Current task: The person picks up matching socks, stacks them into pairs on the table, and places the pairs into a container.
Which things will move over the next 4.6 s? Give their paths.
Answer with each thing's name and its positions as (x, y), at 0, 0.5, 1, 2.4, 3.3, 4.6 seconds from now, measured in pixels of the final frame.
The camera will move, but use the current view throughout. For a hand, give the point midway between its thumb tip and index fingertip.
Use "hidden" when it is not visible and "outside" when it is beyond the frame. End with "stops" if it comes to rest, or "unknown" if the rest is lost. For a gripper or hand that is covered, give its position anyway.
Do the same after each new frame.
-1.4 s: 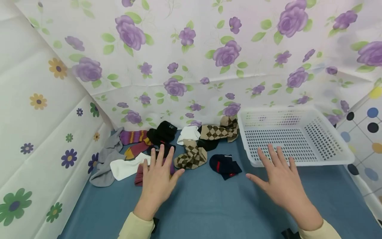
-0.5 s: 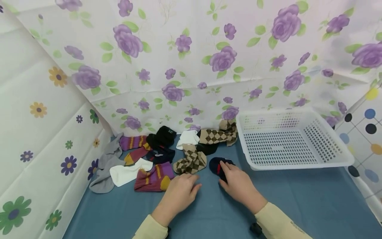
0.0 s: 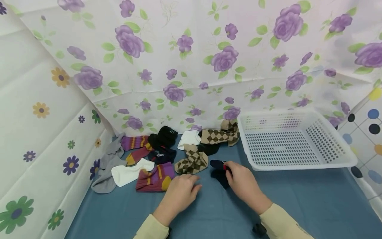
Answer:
navy sock with red logo: (219, 171) (211, 178) (209, 176) (213, 180) (215, 193) (216, 194)
left hand: (199, 179) (208, 163) (208, 164) (187, 172) (185, 193) (198, 183)
right hand: (221, 167) (211, 163) (208, 172) (234, 175) (234, 177) (228, 190)

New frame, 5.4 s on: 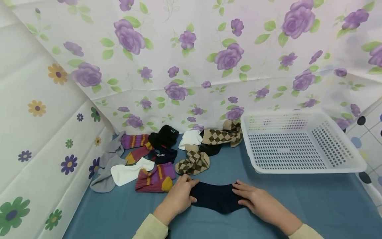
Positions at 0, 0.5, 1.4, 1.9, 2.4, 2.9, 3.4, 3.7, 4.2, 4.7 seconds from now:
navy sock with red logo: (162, 155) (162, 155) (162, 155) (162, 155) (168, 156) (168, 152) (166, 144) (196, 159) (215, 171) (219, 177)
left hand: (196, 187) (197, 185) (170, 149) (169, 154) (167, 159) (165, 151) (173, 143) (196, 157) (212, 170) (213, 168)
right hand: (231, 194) (238, 185) (230, 182) (229, 183) (229, 185) (228, 183) (223, 177) (221, 170) (219, 167) (219, 171)

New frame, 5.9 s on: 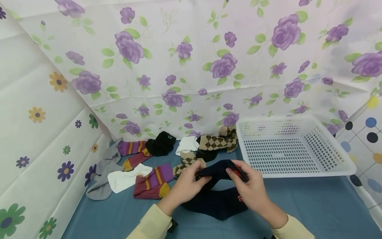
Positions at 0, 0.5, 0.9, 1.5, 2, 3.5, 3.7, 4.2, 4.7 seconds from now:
navy sock with red logo: (218, 170) (214, 172) (213, 173) (207, 173) (208, 175) (217, 178) (217, 178) (218, 175) (213, 188)
left hand: (207, 173) (198, 176) (193, 174) (182, 168) (178, 162) (177, 175) (188, 175) (189, 169) (179, 173)
right hand: (224, 165) (226, 166) (228, 170) (232, 173) (232, 171) (232, 187) (231, 186) (235, 182) (233, 188)

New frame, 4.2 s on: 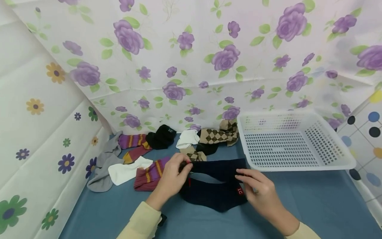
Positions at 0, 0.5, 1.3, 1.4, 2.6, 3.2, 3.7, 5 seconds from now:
navy sock with red logo: (218, 169) (214, 181) (213, 194) (213, 194) (213, 195) (213, 195) (212, 196) (217, 175)
left hand: (190, 163) (180, 167) (188, 184) (188, 184) (189, 185) (189, 186) (191, 189) (189, 170)
right hand: (235, 176) (234, 182) (232, 190) (232, 190) (227, 190) (226, 189) (221, 194) (235, 171)

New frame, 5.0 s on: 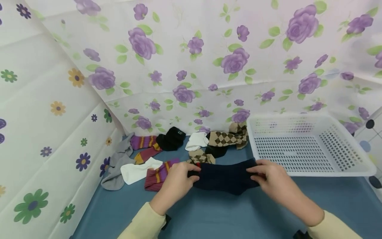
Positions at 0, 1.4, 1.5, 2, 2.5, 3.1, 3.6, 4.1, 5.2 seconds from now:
navy sock with red logo: (226, 177) (289, 138) (289, 140) (290, 147) (286, 150) (288, 152) (283, 152) stops
left hand: (198, 172) (267, 142) (267, 144) (268, 147) (267, 151) (270, 154) (263, 128) (233, 138) (201, 158)
right hand: (244, 173) (313, 138) (312, 141) (310, 146) (302, 152) (305, 152) (290, 132) (257, 148) (228, 181)

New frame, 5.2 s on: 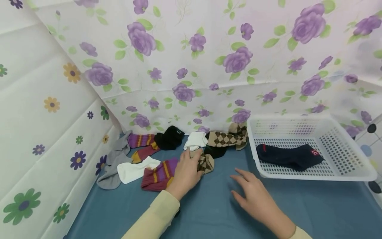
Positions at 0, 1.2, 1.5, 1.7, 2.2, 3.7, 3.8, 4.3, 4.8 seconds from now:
brown argyle sock: (205, 163) (214, 180) (216, 177) (214, 175) (208, 173) (219, 201) (222, 202) (226, 204) (227, 204)
left hand: (200, 158) (213, 164) (212, 165) (210, 165) (201, 164) (182, 185) (184, 187) (186, 187) (188, 176)
right hand: (227, 183) (223, 166) (224, 164) (227, 160) (235, 168) (256, 194) (256, 192) (257, 195) (255, 188)

